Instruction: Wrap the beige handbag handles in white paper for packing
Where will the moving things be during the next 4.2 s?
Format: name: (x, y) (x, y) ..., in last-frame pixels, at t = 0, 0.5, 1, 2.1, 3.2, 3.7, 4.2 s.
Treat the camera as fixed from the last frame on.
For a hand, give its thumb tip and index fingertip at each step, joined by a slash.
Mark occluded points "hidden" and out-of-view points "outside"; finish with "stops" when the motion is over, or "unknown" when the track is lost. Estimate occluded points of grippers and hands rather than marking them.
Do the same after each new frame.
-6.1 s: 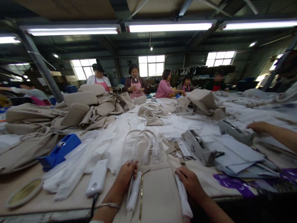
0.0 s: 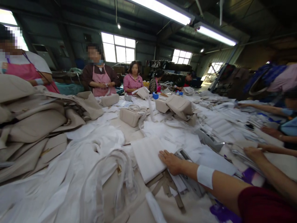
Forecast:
white foam wrapping sheet: (148, 157) (150, 160) (152, 163) (158, 165) (163, 167) stops

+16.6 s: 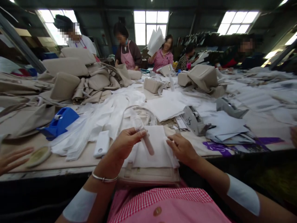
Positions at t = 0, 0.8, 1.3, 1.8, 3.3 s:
beige handbag with wrapped handles: (148, 170) (161, 171) (166, 170) (155, 173) (159, 175)
white foam wrapping sheet: (152, 147) (165, 151) stops
left hand: (145, 131)/(145, 132) (156, 120)/(157, 121) (177, 126)/(176, 127) (149, 82)/(153, 85) (167, 149)/(171, 150)
right hand: (166, 142)/(165, 142) (157, 146)/(156, 156) (169, 136)/(166, 144) (172, 161)/(179, 171) (175, 131)/(176, 139)

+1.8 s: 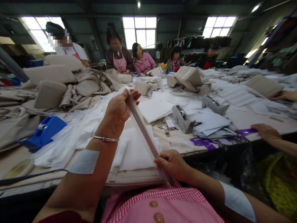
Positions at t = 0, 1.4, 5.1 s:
beige handbag with wrapped handles: (135, 173) (141, 175) (150, 169)
left hand: (128, 87)/(133, 89) (147, 150)/(151, 150) unknown
right hand: (155, 161)/(162, 170) (158, 131)/(159, 138) (152, 139)/(152, 143)

